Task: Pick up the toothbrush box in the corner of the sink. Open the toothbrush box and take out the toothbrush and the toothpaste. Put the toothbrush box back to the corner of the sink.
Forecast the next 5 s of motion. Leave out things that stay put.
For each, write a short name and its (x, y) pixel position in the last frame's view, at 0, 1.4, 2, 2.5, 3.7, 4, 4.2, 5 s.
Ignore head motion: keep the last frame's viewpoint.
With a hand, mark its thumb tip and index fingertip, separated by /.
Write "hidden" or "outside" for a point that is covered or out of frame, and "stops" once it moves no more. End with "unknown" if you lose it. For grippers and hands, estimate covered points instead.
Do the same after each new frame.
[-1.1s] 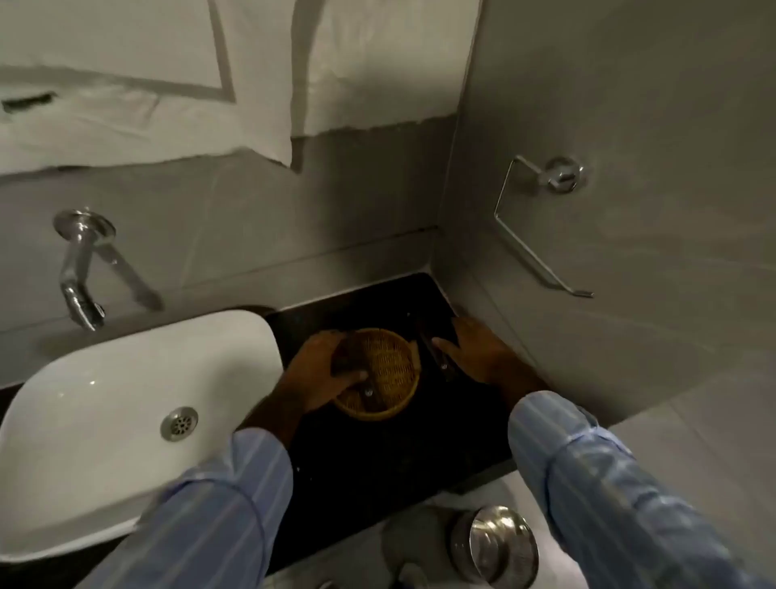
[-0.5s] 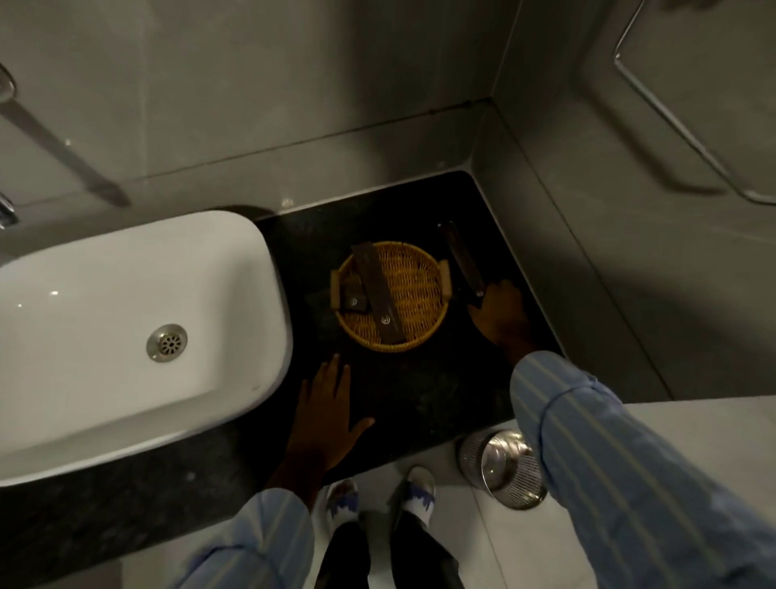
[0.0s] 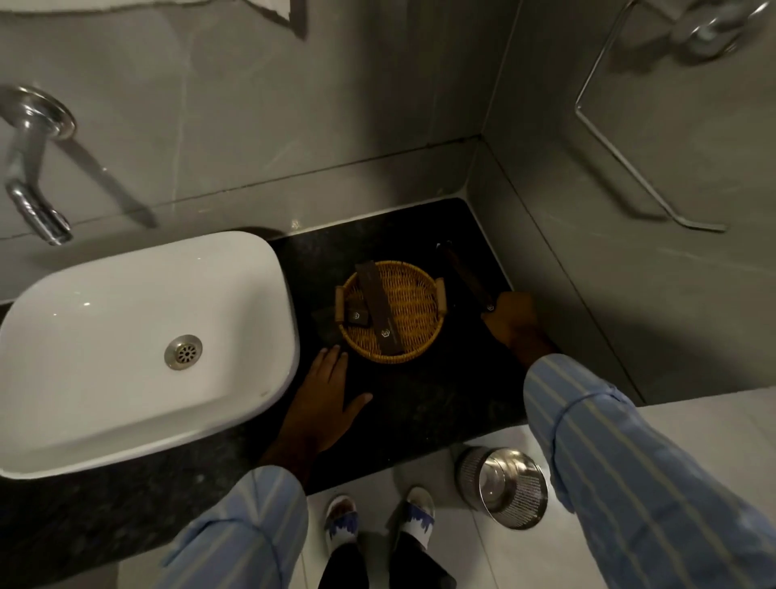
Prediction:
long dark brown toothbrush box: (468, 277) (492, 86) (537, 27) outside outside outside (563, 55) (521, 397)
white toothbrush: hidden hidden hidden hidden outside (395, 33) (402, 87) (490, 384)
small red and blue toothpaste tube: hidden hidden hidden hidden (431, 39) (372, 107) (394, 153) (472, 412)
left hand: (370, 387)/(343, 347) outside outside outside (417, 14)/(414, 29) (365, 98)/(367, 116) (391, 153)/(393, 162) (474, 415)/(469, 408)
right hand: (487, 312)/(498, 313) (584, 183)/(585, 147) outside/(520, 34) outside outside outside (626, 2)/(613, 45) (556, 432)/(548, 441)

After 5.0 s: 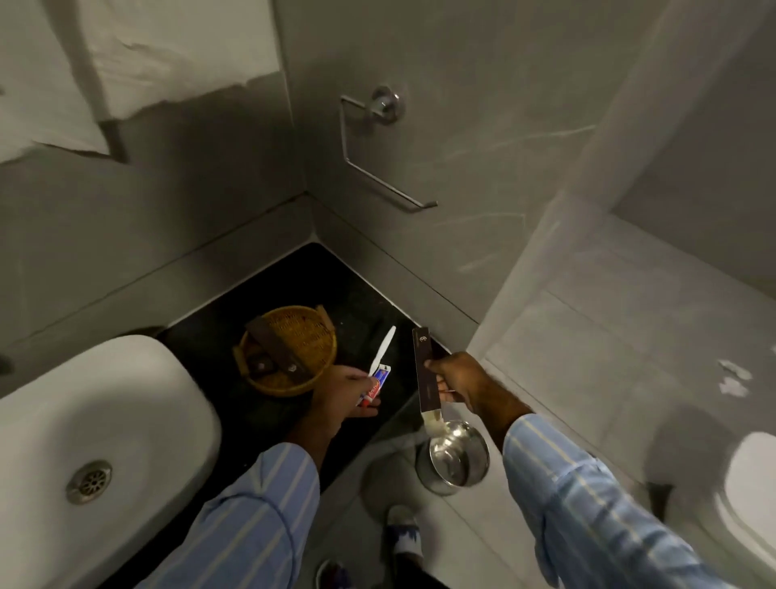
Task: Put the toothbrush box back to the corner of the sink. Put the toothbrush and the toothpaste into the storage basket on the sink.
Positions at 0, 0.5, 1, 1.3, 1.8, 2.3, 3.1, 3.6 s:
long dark brown toothbrush box: (426, 370) (481, 466) (453, 456) (453, 456) (453, 456) (453, 456) hidden hidden
white toothbrush: (378, 358) (439, 399) (430, 390) (437, 366) (389, 333) (268, 294) (279, 312) (282, 322)
small red and blue toothpaste tube: (375, 385) (429, 424) (423, 413) (426, 390) (397, 351) (336, 326) (303, 292) (300, 305)
left hand: (377, 385)/(373, 384) (428, 424)/(421, 420) (422, 412)/(413, 408) (428, 386)/(422, 383) (376, 347)/(374, 344) (260, 294)/(262, 291) (274, 297)/(266, 289) (275, 302)/(268, 295)
right hand: (431, 367)/(430, 376) (501, 452)/(505, 455) (501, 425)/(500, 429) (443, 373)/(439, 378) (397, 347)/(394, 343) (332, 325)/(320, 323) (305, 289)/(301, 285) (302, 301)/(302, 300)

